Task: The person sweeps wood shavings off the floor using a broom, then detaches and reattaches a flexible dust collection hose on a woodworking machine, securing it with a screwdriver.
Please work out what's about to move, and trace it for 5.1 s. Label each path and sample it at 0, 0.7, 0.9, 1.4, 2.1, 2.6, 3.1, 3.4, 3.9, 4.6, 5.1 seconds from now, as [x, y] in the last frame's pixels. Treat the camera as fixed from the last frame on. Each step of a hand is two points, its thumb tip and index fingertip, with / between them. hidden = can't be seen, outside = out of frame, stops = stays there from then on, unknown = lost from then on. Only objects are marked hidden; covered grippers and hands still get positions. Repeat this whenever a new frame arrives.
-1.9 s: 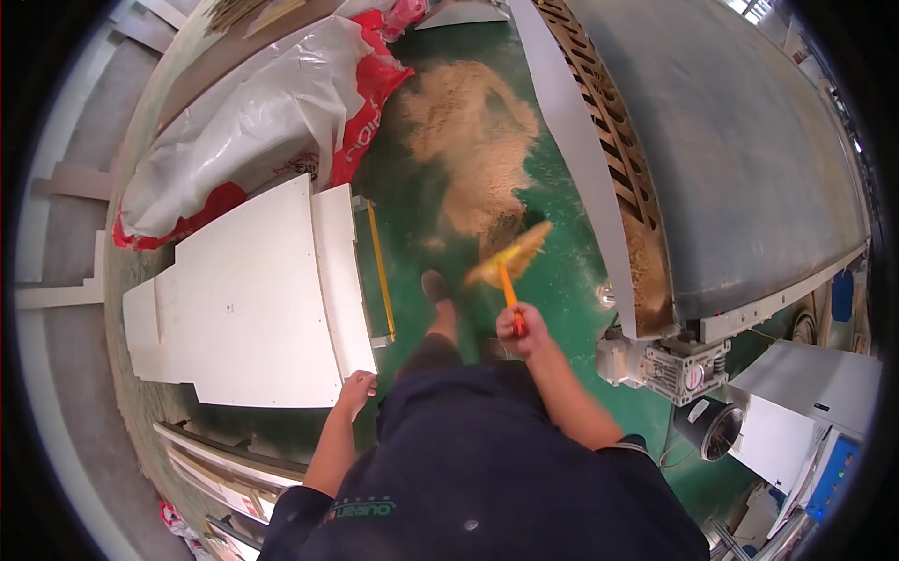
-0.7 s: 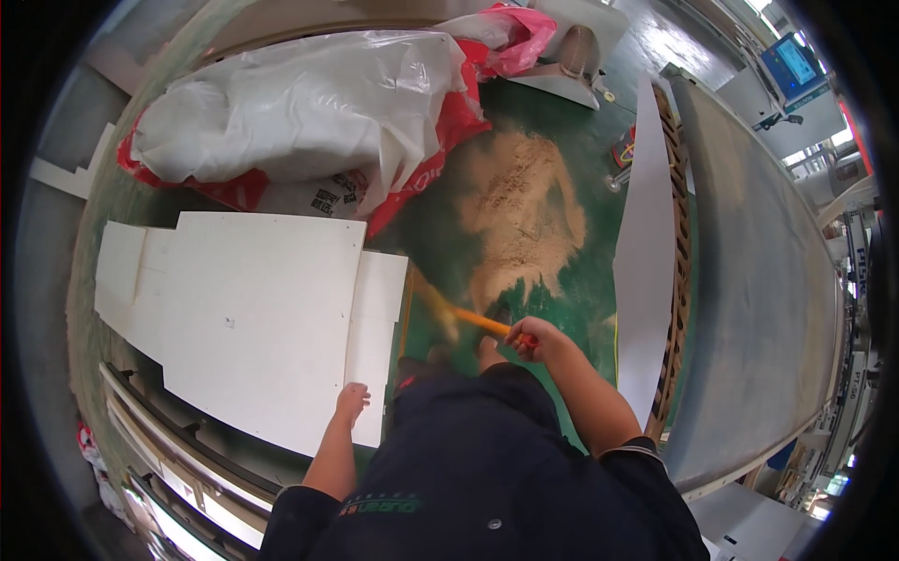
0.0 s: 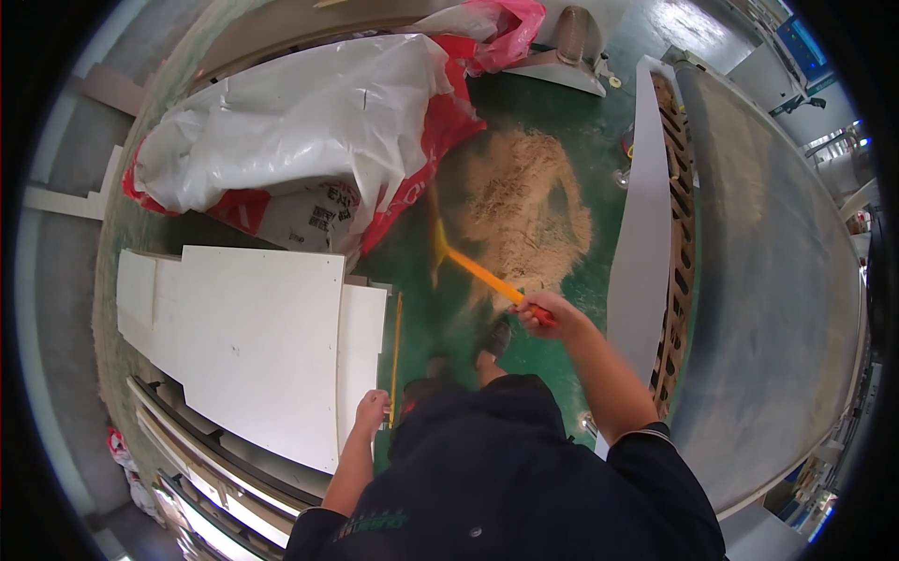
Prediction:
straw broom with orange handle: [452, 255] [517, 196] [478, 183] [462, 155] [473, 165] [424, 279] [541, 353] [472, 340] [577, 350] [571, 272] [612, 188]
left hand: [384, 394]/[387, 395] [394, 387]/[396, 387] [397, 363]/[399, 365] [358, 295]/[362, 300] [384, 278]/[386, 282] [387, 373]/[386, 375] [383, 387]/[385, 389] [383, 368]/[382, 371] [396, 315]/[395, 318] [384, 207]/[385, 212] [393, 184]/[393, 189]
right hand: [521, 307]/[518, 310] [552, 259]/[547, 261] [539, 253]/[531, 256] [509, 178]/[501, 181] [540, 266]/[527, 266] [480, 341]/[474, 342] [542, 370]/[537, 368] [526, 383]/[528, 388] [588, 401]/[581, 404] [560, 297]/[562, 301] [581, 223]/[583, 227]

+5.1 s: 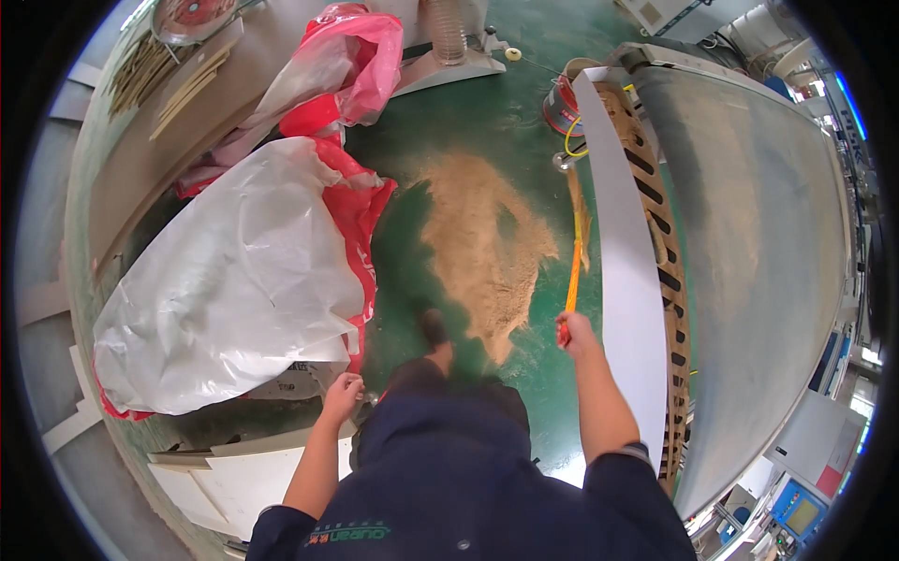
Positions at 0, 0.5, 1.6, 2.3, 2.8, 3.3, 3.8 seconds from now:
straw broom with orange handle: [577, 255] [508, 262] [588, 398] [530, 287] [535, 131] [514, 109] [512, 79]
left hand: [359, 380]/[360, 378] [347, 383]/[348, 385] [394, 360]/[393, 356] [327, 334]/[329, 337] [290, 271]/[294, 274] [289, 156]/[290, 164] [411, 29]/[408, 25]
right hand: [558, 315]/[562, 320] [515, 364]/[518, 363] [551, 456]/[552, 459] [546, 379]/[543, 377] [523, 188]/[530, 193] [505, 171]/[511, 170] [508, 124]/[508, 127]

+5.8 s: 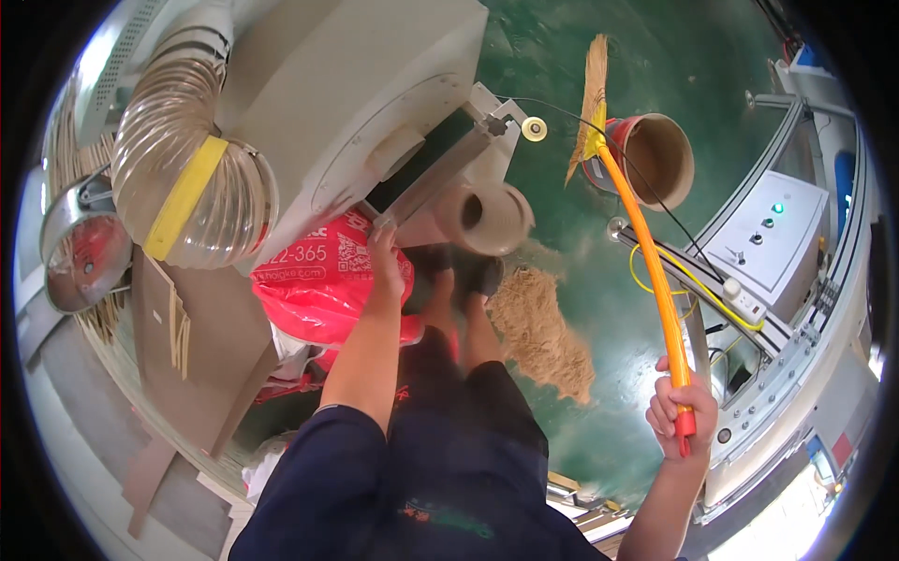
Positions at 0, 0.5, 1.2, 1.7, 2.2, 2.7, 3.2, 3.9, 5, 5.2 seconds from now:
straw broom with orange handle: [605, 157] [602, 207] [578, 294] [600, 231] [598, 251] [575, 240] stops
short ribbed dust hose with metal clamp: [461, 213] [443, 201] [448, 191] [447, 198] [439, 194] [444, 192] [447, 189] [446, 179] [434, 180] [435, 177]
left hand: [388, 228]/[386, 220] [420, 227]/[398, 203] [428, 195]/[401, 167] [429, 200]/[422, 195] [420, 200]/[414, 196] [417, 190]/[410, 186] [423, 191]/[419, 186] [401, 178]/[394, 173] [398, 165]/[406, 162] [393, 162]/[403, 162]
right hand: [680, 389]/[664, 365] [648, 408]/[637, 391] [635, 447]/[635, 437] [713, 377]/[713, 358] [694, 370]/[696, 351] [575, 308]/[581, 297] [460, 204]/[467, 166] [427, 205]/[450, 161] [445, 195]/[451, 155] [450, 196]/[454, 156]

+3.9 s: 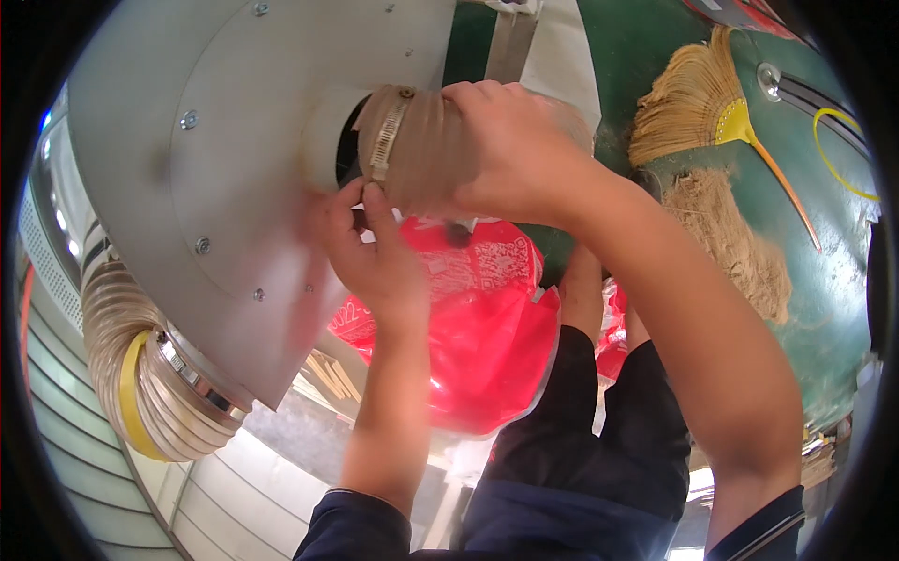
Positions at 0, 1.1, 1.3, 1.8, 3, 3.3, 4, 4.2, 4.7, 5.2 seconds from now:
short ribbed dust hose with metal clamp: [431, 150] [477, 147] [479, 143] [468, 147] [490, 154] [486, 149] [501, 162] [495, 160] [493, 148] [457, 141]
left hand: [373, 190]/[366, 183] [349, 177]/[392, 140] [338, 178]/[389, 143] [330, 179]/[384, 144] [346, 171]/[391, 135] [349, 171]/[391, 139] [368, 175]/[405, 146] [352, 164]/[399, 139] [345, 147]/[389, 133] [296, 152]/[347, 118]
right hand: [449, 202]/[443, 99] [461, 171]/[434, 89] [472, 168]/[439, 87] [429, 171]/[413, 80] [413, 186]/[424, 97] [409, 180]/[406, 88] [400, 165]/[396, 99] [388, 156]/[387, 89] [362, 133]/[377, 82] [371, 135]/[366, 76]

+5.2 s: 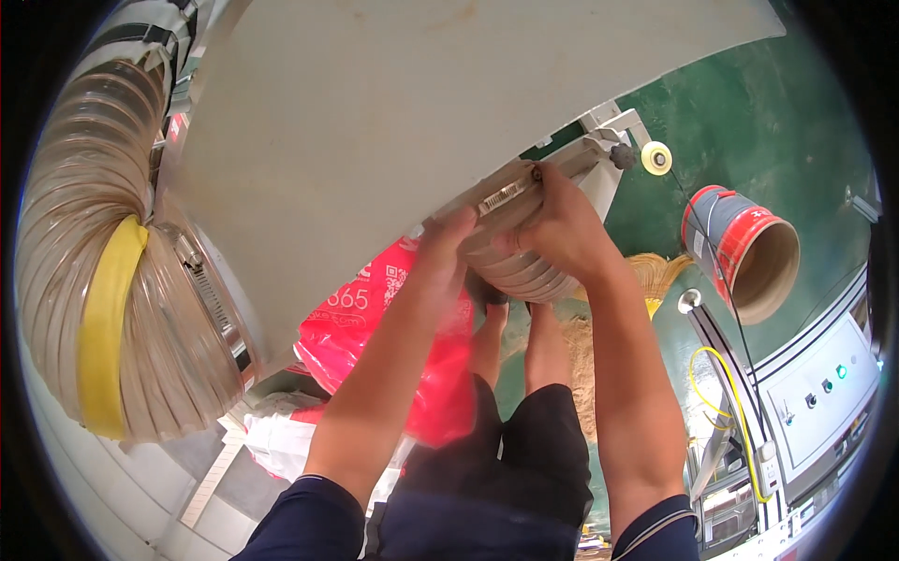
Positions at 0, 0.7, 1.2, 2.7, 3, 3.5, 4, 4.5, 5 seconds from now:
short ribbed dust hose with metal clamp: [520, 248] [528, 239] [520, 240] [533, 270] [541, 266] [533, 248] [536, 250] [537, 246] [532, 238]
left hand: [470, 199]/[489, 182] outside outside [481, 228]/[484, 197] [480, 224]/[489, 196] [480, 209]/[486, 190] [472, 215]/[483, 188] [473, 212]/[497, 190] [463, 198]/[488, 183]
right hand: [513, 233]/[527, 169] [497, 225]/[532, 153] [486, 215]/[524, 160] [527, 208]/[530, 180] [529, 201]/[531, 163] [531, 187]/[526, 169] [523, 203]/[528, 185] [524, 182]/[535, 187] [517, 168]/[525, 179]

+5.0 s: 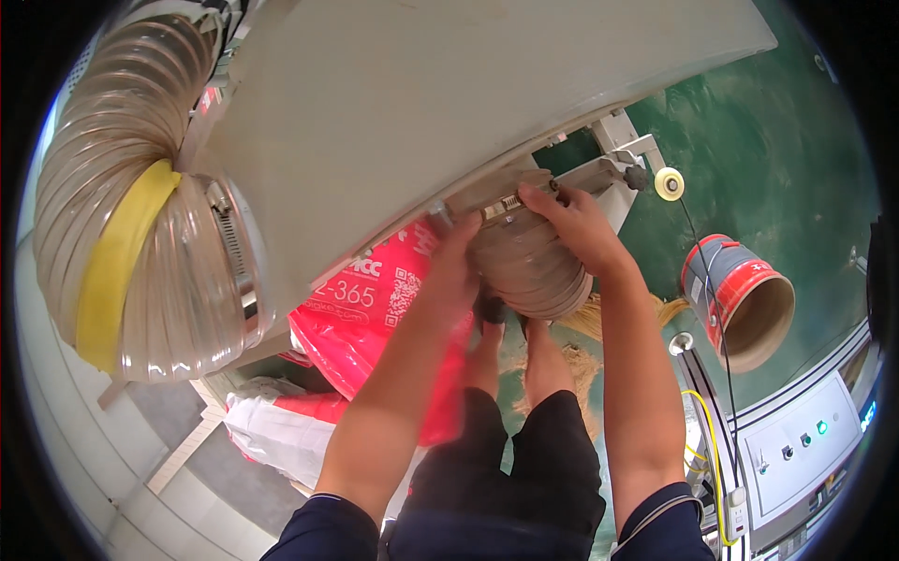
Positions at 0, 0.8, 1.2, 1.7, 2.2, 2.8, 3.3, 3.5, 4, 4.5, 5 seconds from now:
short ribbed dust hose with metal clamp: [530, 259] [534, 258] [535, 265] [535, 264] [542, 272] [544, 270] [580, 278] [582, 279] [586, 278] [570, 289] [520, 293]
left hand: [470, 212]/[495, 203] [485, 215]/[501, 202] [483, 214]/[501, 201] [487, 214]/[501, 204] [488, 222]/[501, 213] [502, 431]/[490, 274] outside outside outside/[382, 10] [401, 12]/[368, 6] [438, 294]/[441, 299]
right hand: [524, 191]/[531, 203] [532, 185]/[539, 196] [537, 186]/[543, 196] [542, 188]/[541, 200] [541, 191]/[558, 187] [533, 198]/[554, 195] [473, 229]/[551, 200] [472, 227]/[547, 195] [487, 247]/[537, 207] [468, 280]/[535, 207] [491, 314]/[537, 248]

